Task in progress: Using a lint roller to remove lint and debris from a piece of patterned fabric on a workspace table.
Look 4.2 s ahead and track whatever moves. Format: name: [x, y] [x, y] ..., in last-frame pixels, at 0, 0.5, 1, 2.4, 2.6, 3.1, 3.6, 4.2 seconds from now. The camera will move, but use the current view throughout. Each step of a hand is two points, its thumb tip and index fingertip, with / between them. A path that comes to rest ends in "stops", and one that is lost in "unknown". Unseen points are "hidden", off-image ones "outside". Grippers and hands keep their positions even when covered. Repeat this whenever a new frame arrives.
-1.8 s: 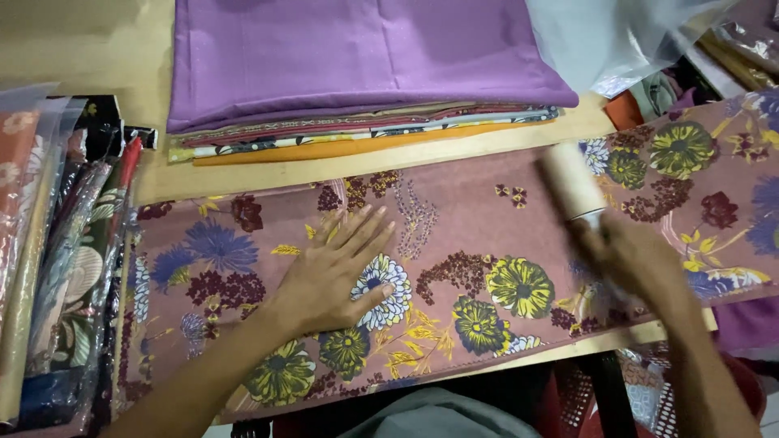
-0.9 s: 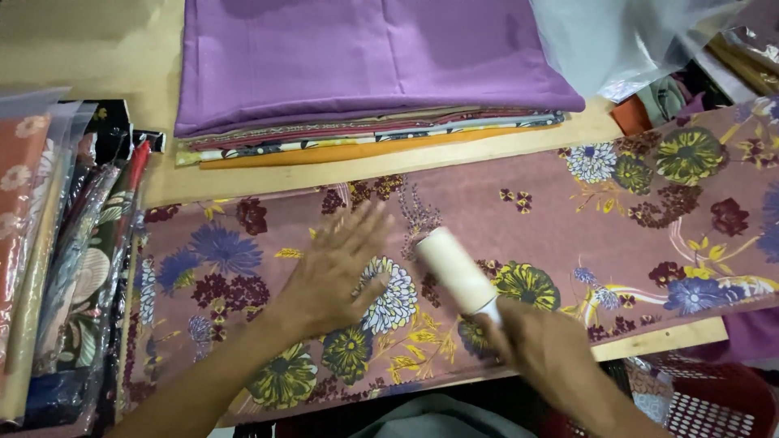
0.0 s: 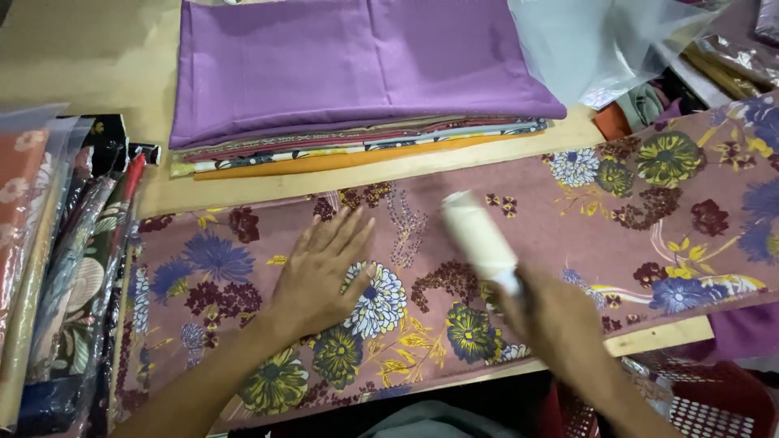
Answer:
white lint roller with handle: [483, 245] [423, 261] [455, 237] [643, 209] [588, 226] [515, 267] [632, 235] [548, 285]
left hand: [374, 267]/[372, 218] [372, 264]/[368, 216] [379, 275]/[374, 220] [452, 307]/[461, 244] [451, 293]/[453, 237] [440, 285]/[442, 223] [439, 283]/[450, 230] [435, 286]/[445, 229]
right hand: [496, 293]/[510, 276] [444, 309]/[460, 310] [473, 286]/[488, 288] [647, 252]/[660, 264] [592, 281]/[612, 292] [534, 319]/[547, 316] [633, 284]/[646, 302] [559, 333]/[575, 327]

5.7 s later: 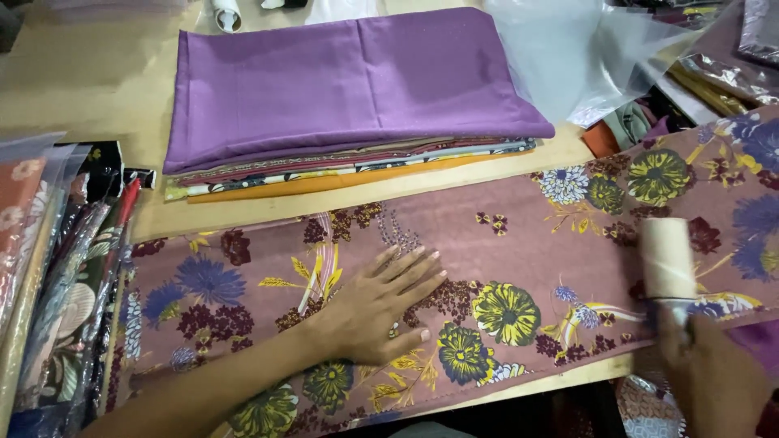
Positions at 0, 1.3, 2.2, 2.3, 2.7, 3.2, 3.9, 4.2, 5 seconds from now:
white lint roller with handle: [668, 266] [477, 311] [596, 220] [519, 239] [470, 256] [559, 193] [569, 185] [491, 236] [598, 206]
left hand: [431, 333]/[447, 270] [398, 262]/[410, 219] [393, 251]/[398, 207] [391, 248]/[394, 206] [389, 248]/[396, 206] [391, 249]/[378, 183] [407, 273]/[408, 222] [396, 254]/[391, 206] [408, 280]/[417, 230]
right hand: [664, 311]/[687, 348] [505, 362]/[529, 370] [593, 262]/[612, 291] [529, 290]/[537, 296] [498, 298]/[505, 296] [557, 236]/[576, 262] [574, 217]/[582, 238] [510, 290]/[527, 261] [589, 255]/[613, 286]

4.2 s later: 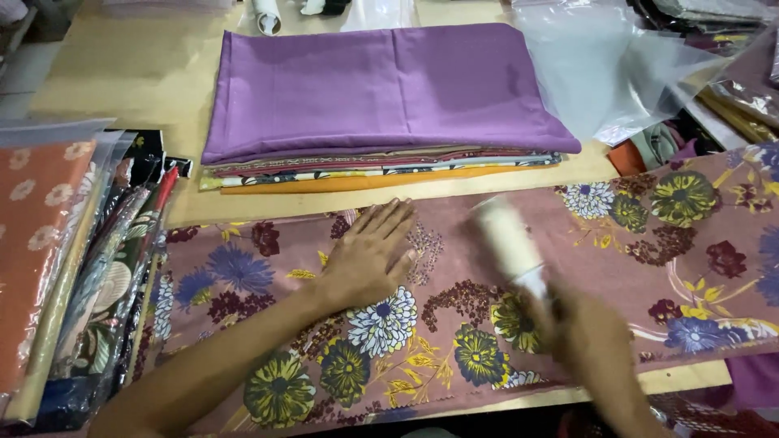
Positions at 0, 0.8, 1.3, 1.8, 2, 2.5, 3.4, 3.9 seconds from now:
white lint roller with handle: [511, 245] [620, 222] [516, 267] [607, 236] [478, 313] [581, 240] [499, 283] [628, 236]
left hand: [418, 255]/[415, 208] [429, 281]/[440, 232] [436, 291]/[447, 238] [435, 290]/[443, 236] [421, 254]/[424, 216] [435, 293]/[445, 238] [422, 263]/[427, 221] [421, 266]/[426, 223]
right hand: [528, 299]/[546, 272] [608, 269]/[631, 302] [537, 318]/[552, 311] [609, 279]/[624, 301] [512, 365]/[524, 362] [591, 281]/[602, 303] [522, 334]/[536, 329] [625, 276]/[640, 301]

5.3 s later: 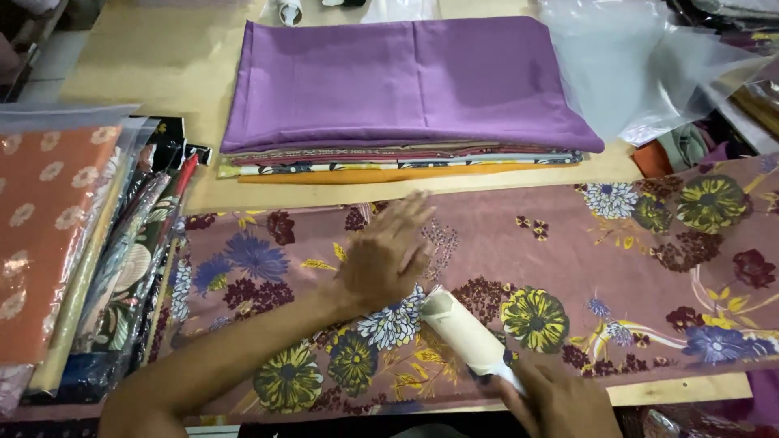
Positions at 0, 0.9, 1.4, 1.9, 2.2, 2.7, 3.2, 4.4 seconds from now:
white lint roller with handle: [469, 337] [475, 353] [676, 266] [644, 287] [625, 299] [589, 316] [661, 295] [713, 288]
left hand: [427, 244]/[435, 208] [449, 283]/[458, 236] [456, 317]/[474, 261] [466, 310]/[478, 252] [460, 351]/[486, 287] [459, 318]/[477, 266] [447, 291]/[458, 237] [459, 335]/[482, 277]
right hand: [500, 384]/[507, 356] [520, 391]/[524, 363] [670, 309]/[690, 332] unknown

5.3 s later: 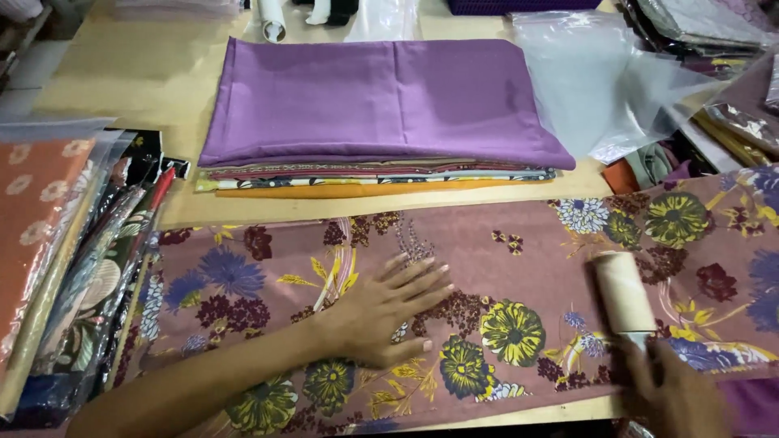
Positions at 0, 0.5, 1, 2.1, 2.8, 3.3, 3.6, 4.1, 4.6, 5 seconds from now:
white lint roller with handle: [624, 301] [492, 389] [668, 296] [656, 297] [545, 236] [499, 235] [482, 244] [629, 206] [454, 226] [610, 211]
left hand: [435, 346]/[455, 285] [430, 300]/[434, 242] [446, 386]/[474, 320] [454, 370]/[457, 346] [403, 265]/[404, 217] [397, 263]/[402, 227] [401, 268]/[403, 222] [399, 273]/[403, 227] [399, 273]/[397, 226] [403, 269]/[397, 217]
right hand: [623, 350]/[642, 363] [540, 429]/[535, 416] [668, 346]/[684, 350] [646, 346]/[662, 366] [550, 278]/[567, 293] [508, 288]/[530, 294] [499, 287]/[509, 294] [617, 245]/[636, 255] [459, 275]/[476, 279] [603, 241]/[610, 267]

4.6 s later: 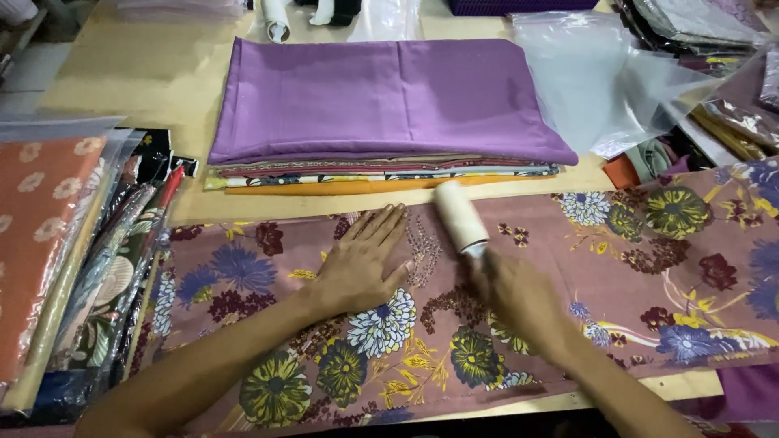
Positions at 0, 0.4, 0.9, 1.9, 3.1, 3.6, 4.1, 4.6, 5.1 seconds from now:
white lint roller with handle: [463, 223] [614, 205] [433, 236] [493, 249] [460, 312] [608, 226] [488, 306] [620, 250] [455, 376]
left hand: [410, 268]/[406, 223] [415, 265]/[406, 214] [415, 264]/[402, 214] [429, 283]/[423, 224] [420, 277]/[423, 230] [420, 279]/[422, 229] [420, 276]/[423, 231] [419, 279]/[422, 232] [436, 284]/[449, 246]
right hand: [468, 270]/[485, 274] [608, 235]/[615, 260] [462, 269]/[470, 284] [513, 297]/[527, 298] [492, 357]/[512, 356] [616, 265]/[628, 280] [520, 363]/[530, 334] [620, 290]/[637, 312] [495, 420]/[497, 398]

